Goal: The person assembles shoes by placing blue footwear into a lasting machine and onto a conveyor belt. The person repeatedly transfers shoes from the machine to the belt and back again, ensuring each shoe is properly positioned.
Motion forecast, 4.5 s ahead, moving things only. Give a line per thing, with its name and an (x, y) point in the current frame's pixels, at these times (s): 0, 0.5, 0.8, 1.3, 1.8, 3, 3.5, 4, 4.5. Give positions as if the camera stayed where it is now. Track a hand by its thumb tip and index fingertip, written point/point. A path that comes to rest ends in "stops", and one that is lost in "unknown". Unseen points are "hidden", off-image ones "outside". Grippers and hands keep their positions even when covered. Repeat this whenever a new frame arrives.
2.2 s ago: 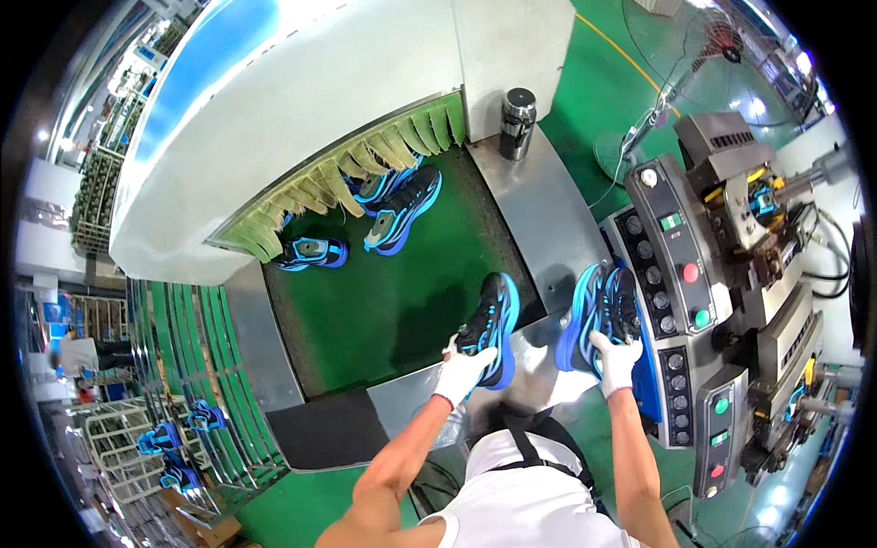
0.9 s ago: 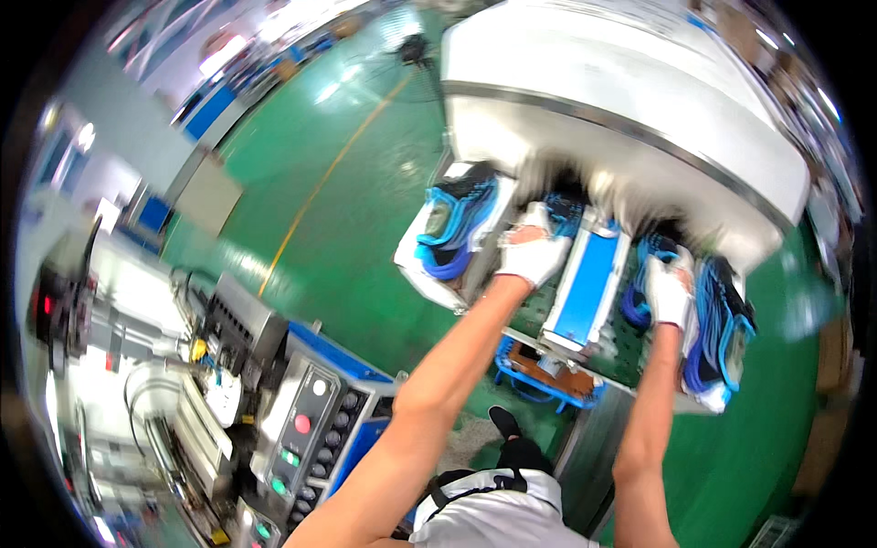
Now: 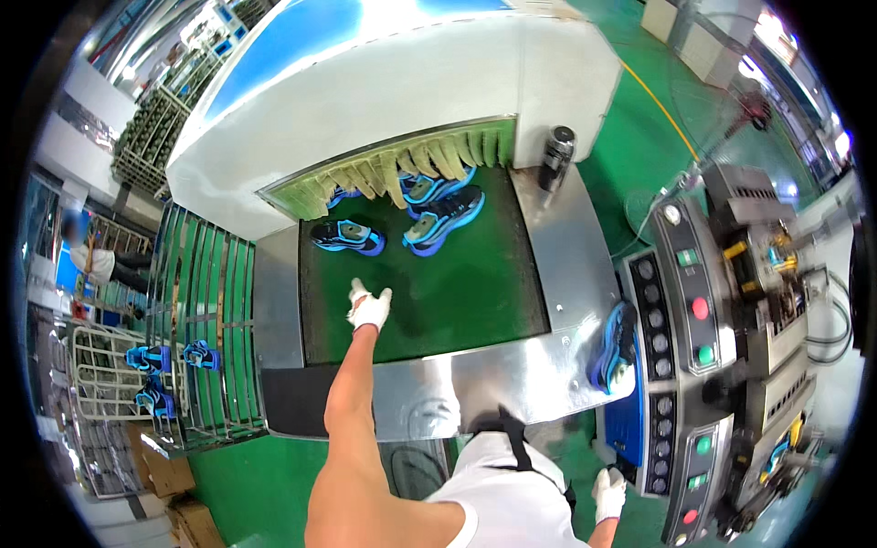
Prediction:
black and blue sneaker: (348, 238) (349, 236) (393, 299) (706, 429) outside (749, 446) (778, 446) stops
black and blue sneaker: (777, 456) (777, 456) (777, 456) (777, 456) (774, 457) (573, 373) (584, 335) stops
black and blue sneaker: (444, 221) (444, 221) (444, 221) (444, 221) (444, 221) (444, 221) (444, 221) (444, 221) (437, 248)
left hand: (387, 290)/(354, 279) (343, 233)/(339, 231) (398, 296)/(392, 292) (683, 470)/(721, 451) (756, 453)/(764, 418) (560, 385)/(550, 343) (596, 353)/(574, 325) (579, 350)/(585, 325) (435, 255)/(424, 236)
right hand: (602, 472)/(617, 474) (606, 441)/(622, 435) (542, 397)/(557, 385) (669, 459)/(683, 444) outside (765, 427)/(759, 442) (758, 429)/(779, 434) (663, 458)/(694, 448) (576, 509)/(592, 519)

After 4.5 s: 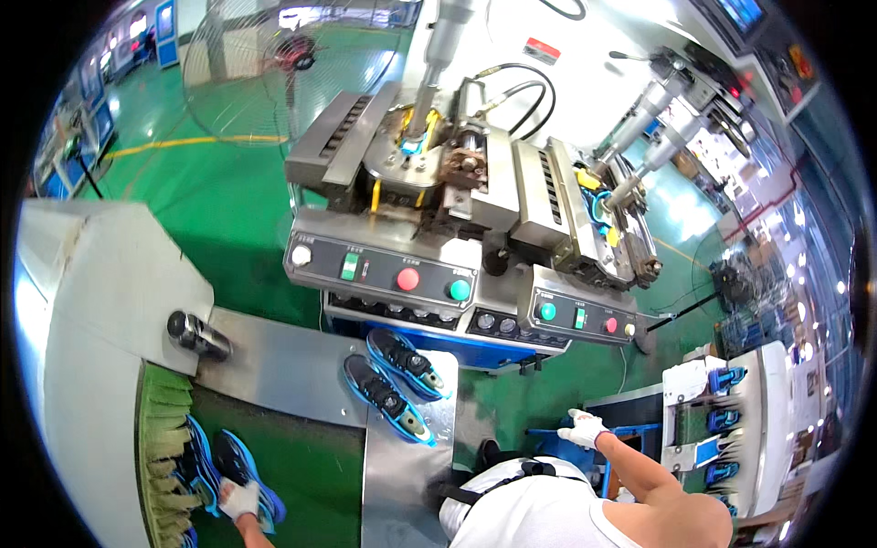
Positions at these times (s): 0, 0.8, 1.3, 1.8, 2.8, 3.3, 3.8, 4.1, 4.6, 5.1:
black and blue sneaker: (247, 479) (410, 388) (550, 250) (542, 256) (395, 154) (400, 167) (403, 172) (401, 165) (409, 145) (409, 145)
black and blue sneaker: (415, 133) (415, 133) (415, 133) (411, 153) (323, 339) (354, 482) (353, 478) (350, 481) stops
left hand: (253, 487)/(231, 486) (373, 398)/(363, 371) (431, 236)/(418, 209) (406, 185)/(382, 169) (326, 385)/(277, 378) (371, 501)/(343, 512) (378, 503)/(345, 525) (376, 501)/(355, 520) (380, 490)/(360, 509) (391, 481)/(368, 491)
right hand: (556, 433)/(572, 413) (461, 381)/(436, 376) (584, 276)/(549, 259) (600, 277)/(553, 257) (404, 141)/(399, 144) (399, 155)/(405, 154) (397, 155)/(403, 157) (394, 119)/(405, 125) (426, 277)/(415, 230) (411, 370)/(415, 335)

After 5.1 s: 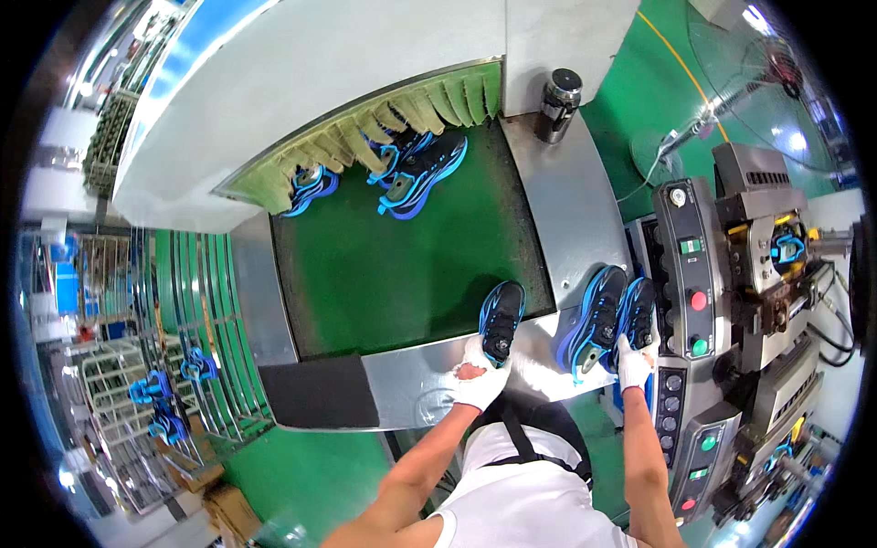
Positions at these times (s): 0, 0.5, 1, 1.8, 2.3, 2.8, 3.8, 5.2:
black and blue sneaker: (634, 322) (626, 445) outside outside stops
black and blue sneaker: (778, 462) (778, 462) (778, 462) (778, 462) (778, 462) (778, 462) (778, 462) (831, 302)
black and blue sneaker: (500, 323) (579, 363) outside outside outside outside outside hidden
black and blue sneaker: (310, 189) (310, 189) (310, 189) (310, 189) (310, 189) (234, 173) (438, 231) (814, 465)
left hand: (509, 359)/(486, 338) (517, 362)/(489, 322) (611, 501)/(641, 448) outside (309, 206)/(302, 207) (227, 173)/(205, 184) (408, 122)/(440, 168) (822, 280)/(819, 237)
right hand: (623, 336)/(653, 326) (616, 455)/(627, 445) outside outside (593, 412)/(613, 396) (623, 429)/(630, 424) (397, 293)/(473, 201) (771, 484)/(769, 481)

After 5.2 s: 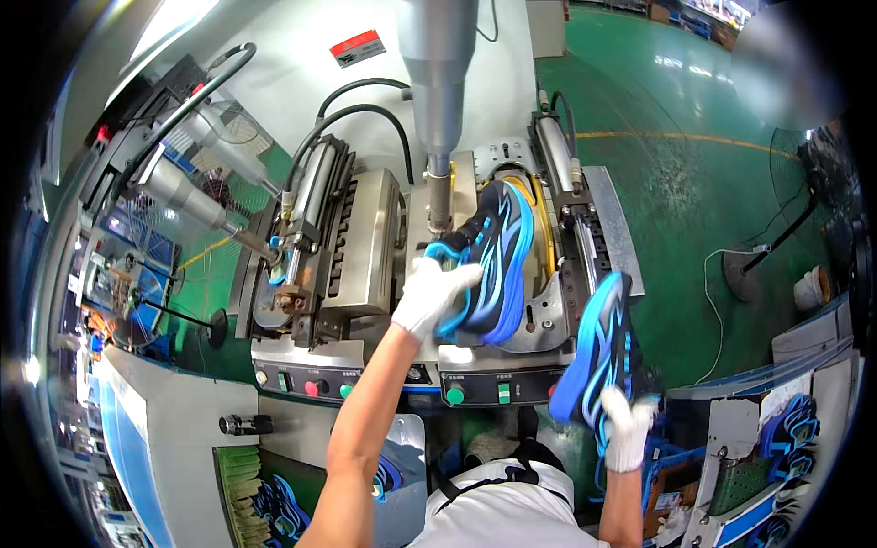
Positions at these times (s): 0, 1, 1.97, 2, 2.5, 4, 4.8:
black and blue sneaker: (486, 267) (354, 460) stops
black and blue sneaker: (279, 264) (279, 264) (279, 264) (279, 264) (279, 264) (273, 280) (349, 515)
black and blue sneaker: (598, 359) (491, 230) stops
black and blue sneaker: (285, 507) (285, 507) (305, 503) (310, 504) (330, 504) (406, 358) (338, 260)
left hand: (468, 273)/(442, 254) (399, 445)/(379, 447) (309, 504)/(298, 504) (310, 506)/(300, 508) (317, 514)/(315, 497) (274, 283)/(248, 274) (369, 528)/(345, 538)
right hand: (611, 388)/(628, 369) (473, 330)/(479, 284) (519, 477)/(532, 445) (511, 478)/(524, 446) (370, 514)/(368, 504) (419, 392)/(424, 390) (317, 254)/(332, 243)

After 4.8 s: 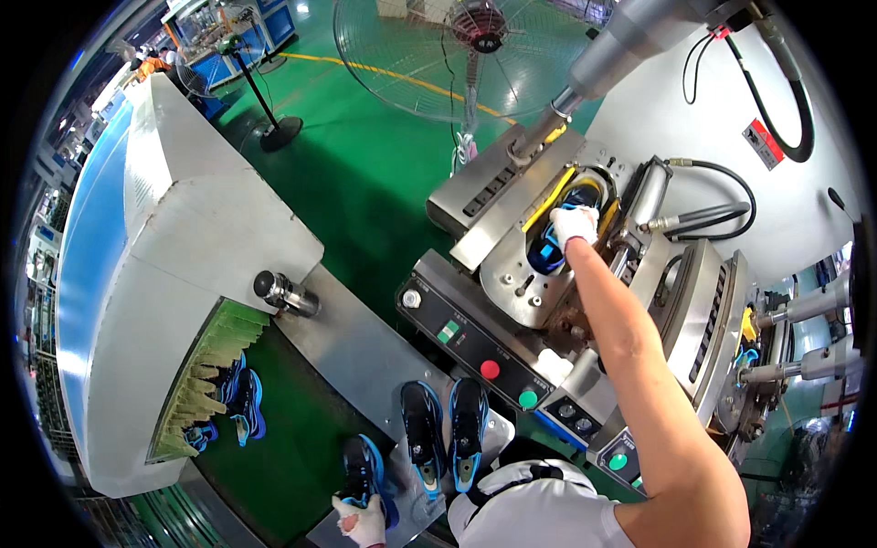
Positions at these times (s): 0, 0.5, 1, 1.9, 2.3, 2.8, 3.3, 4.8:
black and blue sneaker: (467, 432) (467, 432) (467, 432) (492, 519) outside outside outside outside
black and blue sneaker: (366, 479) (377, 470) (382, 475) (426, 495) outside outside outside outside
black and blue sneaker: (565, 229) (585, 212) (550, 227) stops
black and blue sneaker: (200, 436) (200, 436) (200, 436) (200, 436) (200, 436) (200, 436) (200, 436) (268, 505)
left hand: (377, 502)/(336, 496) (399, 489)/(366, 488) (408, 496)/(381, 488) (407, 516)/(389, 502) outside/(560, 543) outside outside (264, 498)/(261, 497)
right hand: (564, 210)/(579, 213) (576, 176)/(587, 174) (518, 408)/(529, 365) (501, 543)/(519, 518) outside outside outside (435, 495)/(444, 473)

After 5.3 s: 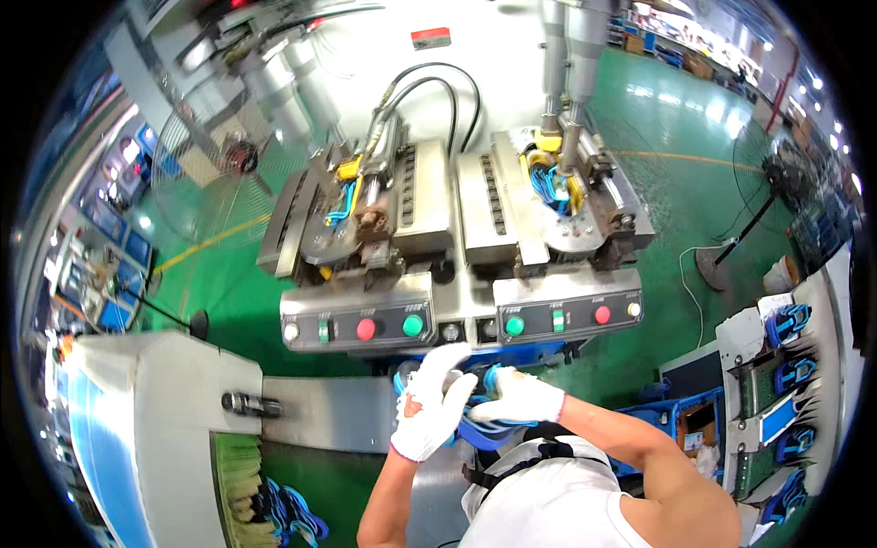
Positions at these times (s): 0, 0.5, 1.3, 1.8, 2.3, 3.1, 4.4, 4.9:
black and blue sneaker: (551, 186) (559, 184) (513, 301) (402, 454) (407, 442) stops
black and blue sneaker: (486, 408) (655, 327) (565, 180) (575, 182) (566, 172) stops
black and blue sneaker: (299, 514) (299, 514) (299, 514) (299, 514) (299, 514) (366, 499) (472, 262) (493, 275)
left hand: (468, 384)/(465, 354) (566, 195)/(537, 196) (503, 346)/(482, 318) (418, 459)/(394, 473) (411, 469)/(384, 465) (370, 506)/(351, 507) (348, 244)/(332, 234) (368, 206)/(347, 204)
right hand: (481, 422)/(483, 393) (659, 371)/(657, 357) (562, 178)/(567, 173) (564, 176)/(573, 170) (523, 335)/(514, 293) (494, 431)/(504, 408) (511, 274)/(469, 267) (510, 287)/(504, 282)

